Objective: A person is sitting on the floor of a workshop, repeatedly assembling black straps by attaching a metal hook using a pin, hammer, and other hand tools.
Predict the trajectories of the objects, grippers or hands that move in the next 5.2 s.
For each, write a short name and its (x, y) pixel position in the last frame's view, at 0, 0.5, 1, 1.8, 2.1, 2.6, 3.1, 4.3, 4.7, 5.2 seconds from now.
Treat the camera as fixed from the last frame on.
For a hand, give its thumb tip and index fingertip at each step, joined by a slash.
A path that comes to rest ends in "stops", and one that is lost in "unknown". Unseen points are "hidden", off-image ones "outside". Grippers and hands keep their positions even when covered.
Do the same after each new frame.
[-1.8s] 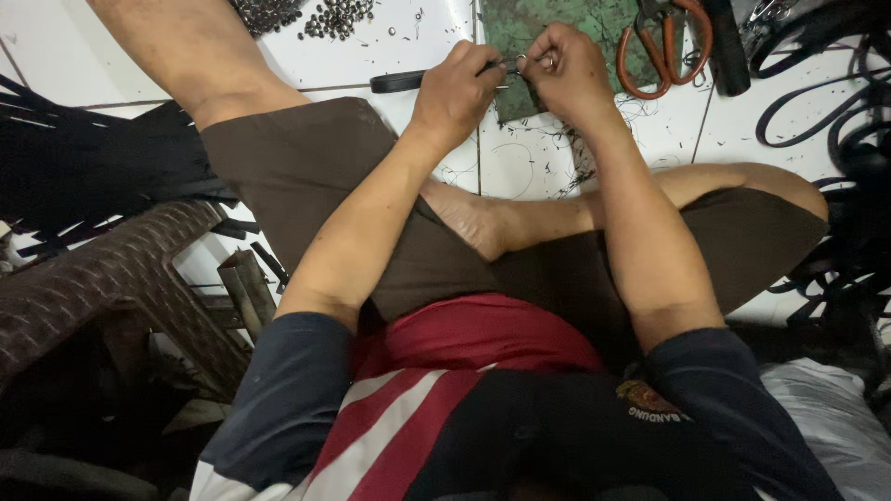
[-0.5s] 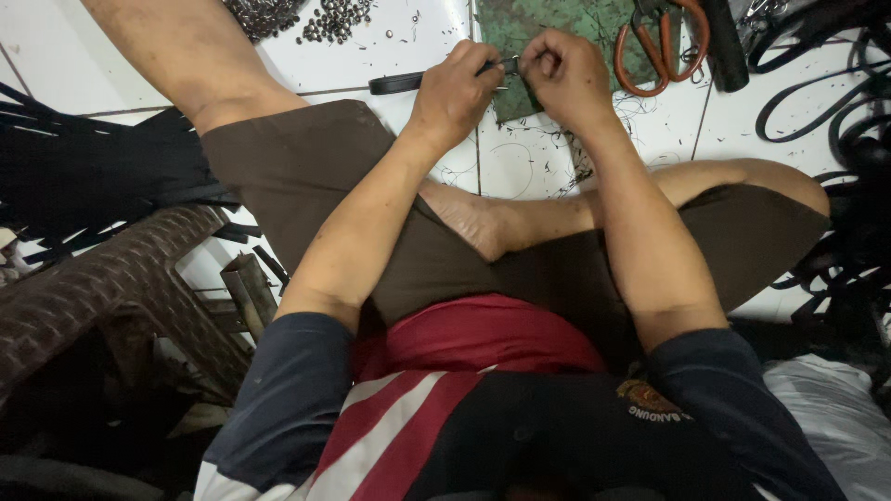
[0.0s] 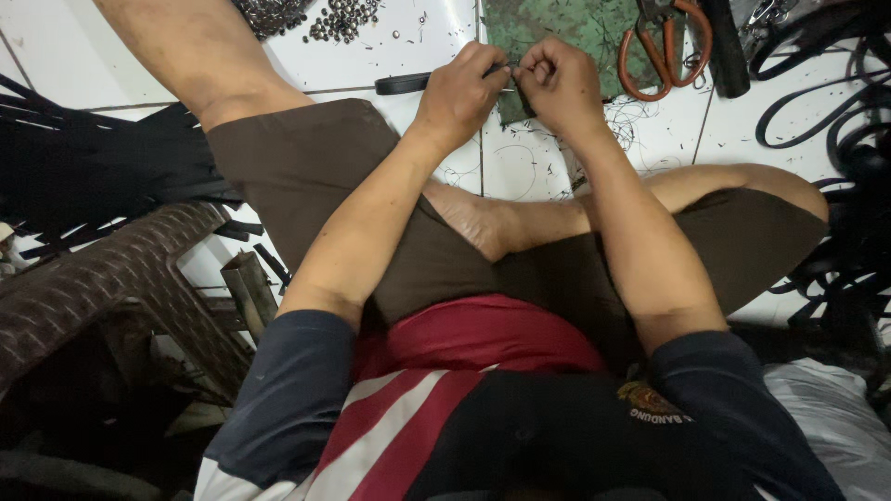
black looped strap with hook: (416, 82) (415, 83) (461, 76) (416, 85) (419, 86) (421, 87) (421, 87) (436, 89) stops
black hammer: (724, 39) (724, 39) (724, 39) (724, 39) (724, 39) (724, 39) (724, 39) outside outside (545, 99)
left hand: (502, 78)/(499, 78) (496, 87)/(501, 77) (490, 75)/(503, 40) (496, 53)/(507, 46) (499, 55)/(508, 51) (500, 59)/(509, 57) (500, 61)/(510, 59) (505, 77)/(518, 72) (516, 78)/(520, 70) (499, 93)/(521, 73)
right hand: (519, 73)/(525, 75) (522, 73)/(521, 71) (519, 68)/(522, 70) (521, 72)/(523, 74) (526, 75)/(522, 75) (526, 77)/(522, 77) (523, 76)/(523, 76) (708, 2)/outside outside (550, 128)/(553, 83)

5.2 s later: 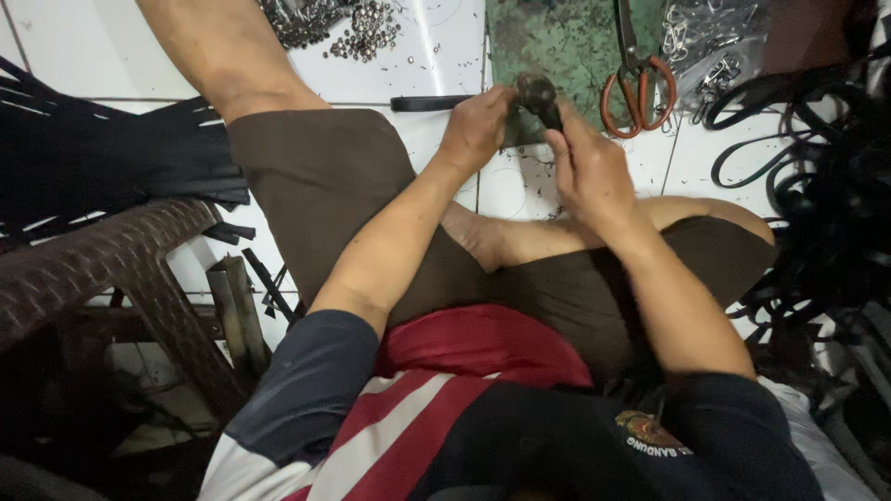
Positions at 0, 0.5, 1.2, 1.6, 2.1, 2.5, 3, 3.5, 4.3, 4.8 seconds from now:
black looped strap with hook: (443, 103) (440, 104) (428, 98) (414, 105) (472, 142) (498, 118) (368, 26) hidden hidden hidden
thin metal pin: hidden hidden hidden (499, 87) (472, 91) (473, 106) hidden hidden (157, 123) (488, 142)
black hammer: (548, 111) (580, 71) (589, 69) stops
small metal snap hook: hidden hidden hidden hidden hidden hidden hidden (581, 112) (567, 131) (555, 146)
left hand: (496, 114)/(518, 97) (492, 113)/(518, 92) (499, 76)/(507, 81) (494, 89)/(485, 95) (483, 100)/(466, 116) (488, 116)/(470, 133) outside (37, 7)/(77, 41) (171, 127)/(168, 121) (509, 167)/(521, 154)
right hand: (551, 138)/(555, 98) (580, 88)/(588, 54) (523, 98)/(525, 102) (532, 97)/(523, 86) (532, 101)/(531, 98) (496, 135)/(490, 99) (593, 115)/(579, 132) (572, 117)/(561, 120) (569, 111)/(565, 107) (563, 144)/(561, 128)

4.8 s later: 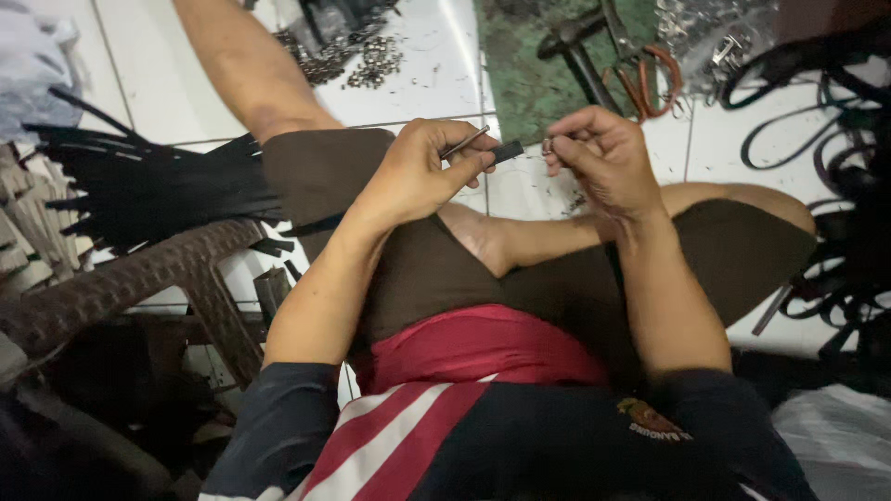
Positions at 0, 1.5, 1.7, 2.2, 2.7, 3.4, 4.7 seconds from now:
long black strap: (331, 223) (481, 205) (342, 258) (364, 230) (349, 247) (342, 220) (355, 214)
thin metal pin: (465, 142) (494, 149) (513, 145) (501, 144) (491, 141) (473, 140) (488, 161)
orange-handled scissors: (633, 58) (633, 58) (633, 58) (633, 58) (623, 53) (595, 206) (564, 236)
small metal snap hook: (548, 145) (572, 148) (563, 154) (559, 154) hidden hidden hidden
left hand: (487, 163)/(498, 151) (529, 176)/(525, 159) (530, 156)/(543, 154) (536, 165)/(538, 148) (516, 151)/(528, 132) (489, 152)/(502, 134) (497, 175)/(516, 157)
right hand: (554, 141)/(553, 127) (577, 139)/(574, 130) (572, 144)/(568, 136) (560, 150)/(556, 145) (608, 94)/(622, 61) (594, 241)/(584, 205) (552, 258)/(547, 227)

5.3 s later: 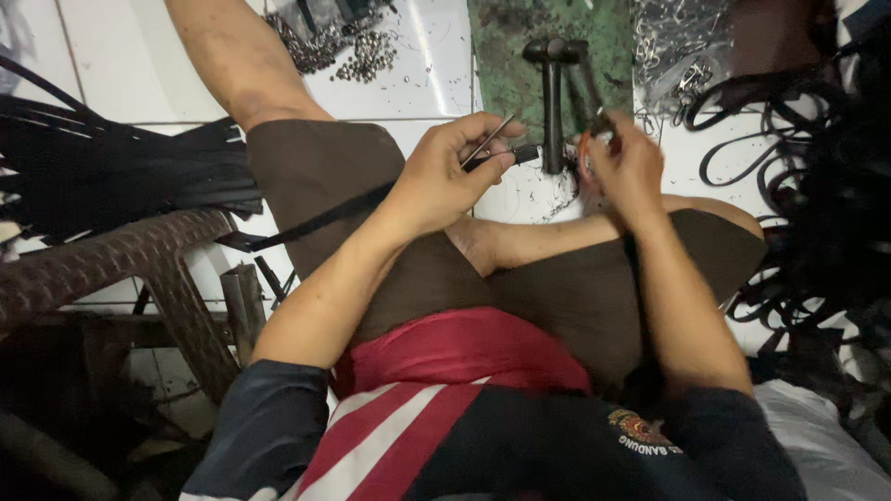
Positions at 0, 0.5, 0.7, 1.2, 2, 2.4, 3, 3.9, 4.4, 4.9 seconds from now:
long black strap: (355, 206) (361, 207) (369, 203) (369, 207) (374, 199) (381, 197) (367, 200) (353, 107) (396, 103) (435, 109)
thin metal pin: (489, 139) (495, 142) (501, 145) (504, 153) (515, 159) (515, 158) (509, 157) (202, 92) (472, 93) (418, 67)
orange-handled scissors: (596, 122) (619, 79) stops
small metal snap hook: hidden hidden hidden (560, 166) (558, 168) (559, 169) (556, 164) (516, 105) (520, 111) (520, 112)
left hand: (507, 161)/(518, 130) (530, 167)/(527, 140) (527, 169)/(514, 156) (531, 166)/(530, 164) (530, 178)/(536, 169) (529, 175)/(539, 162) (518, 167)/(527, 162) (227, 99)/(219, 102) (482, 106)/(476, 103) (428, 68)/(423, 65)
right hand: (589, 141)/(602, 121) (533, 150)/(506, 139) (547, 161)/(523, 158) (535, 165)/(531, 160) (538, 177)/(538, 170) (539, 179)/(537, 170) (535, 175)/(536, 168) (501, 101)/(508, 112) (507, 108)/(515, 113) (508, 111)/(516, 116)

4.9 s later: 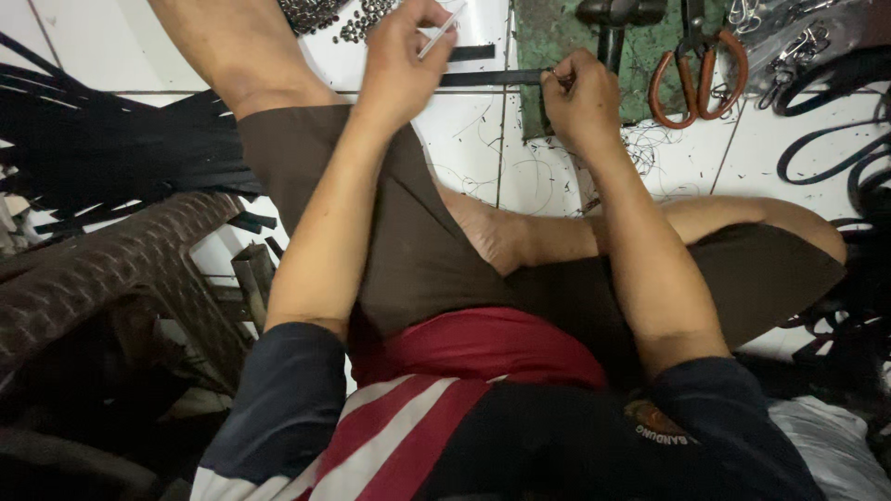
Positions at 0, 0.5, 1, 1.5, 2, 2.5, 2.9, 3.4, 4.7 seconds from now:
long black strap: (459, 78) (421, 85) (526, 140) (617, 103) (611, 98) (637, 160) (646, 167) (655, 202) (667, 273)
thin metal pin: (440, 31) (354, 53) (490, 105) (553, 129) (541, 131) (599, 176) (593, 178) (609, 235) (600, 312)
small metal snap hook: (564, 79) (563, 72) hidden hidden hidden (562, 140) hidden hidden hidden
left hand: (452, 32)/(446, 29) (384, 65)/(360, 42) (530, 112)/(527, 99) (576, 137)/(581, 131) (570, 137)/(570, 136) (595, 179)/(603, 175) (590, 177)/(597, 174) (606, 225)/(613, 219) (596, 313)/(606, 286)
right hand: (548, 74)/(558, 82) (552, 66)/(563, 69) (578, 119)/(593, 126) (664, 81)/(655, 100) (686, 77)/(690, 60) (614, 169)/(611, 184) (607, 210)/(603, 222) (622, 193)/(621, 194) (608, 253)/(608, 253)

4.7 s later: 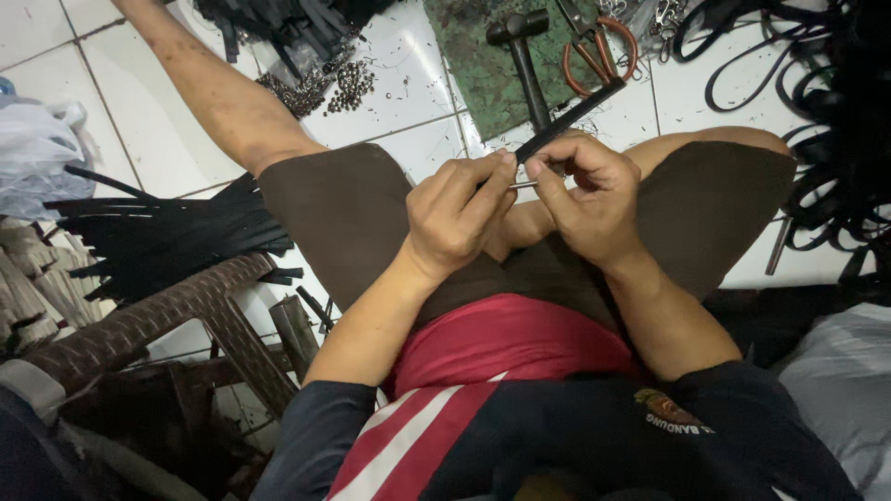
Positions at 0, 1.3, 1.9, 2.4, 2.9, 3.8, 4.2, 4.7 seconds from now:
long black strap: (550, 132) (547, 153) (540, 159) (539, 173) (546, 170) (544, 199) (536, 183) (539, 179)
thin metal pin: (519, 185) (515, 207) (509, 224) (497, 231) (489, 229) (498, 248) (501, 241) (514, 246)
left hand: (515, 185)/(516, 164) (507, 193)/(507, 182) (503, 192)/(504, 184) (507, 198)/(508, 188) (508, 196)/(505, 187) (475, 207)/(511, 202) (500, 211)/(507, 196) (509, 214)/(512, 204)
right hand: (530, 162)/(532, 164) (532, 184)/(536, 183) (536, 194)/(536, 198) (576, 216)/(575, 200) (556, 181)/(539, 155) (570, 169)/(570, 169) (584, 151)/(595, 149) (539, 197)/(541, 201)

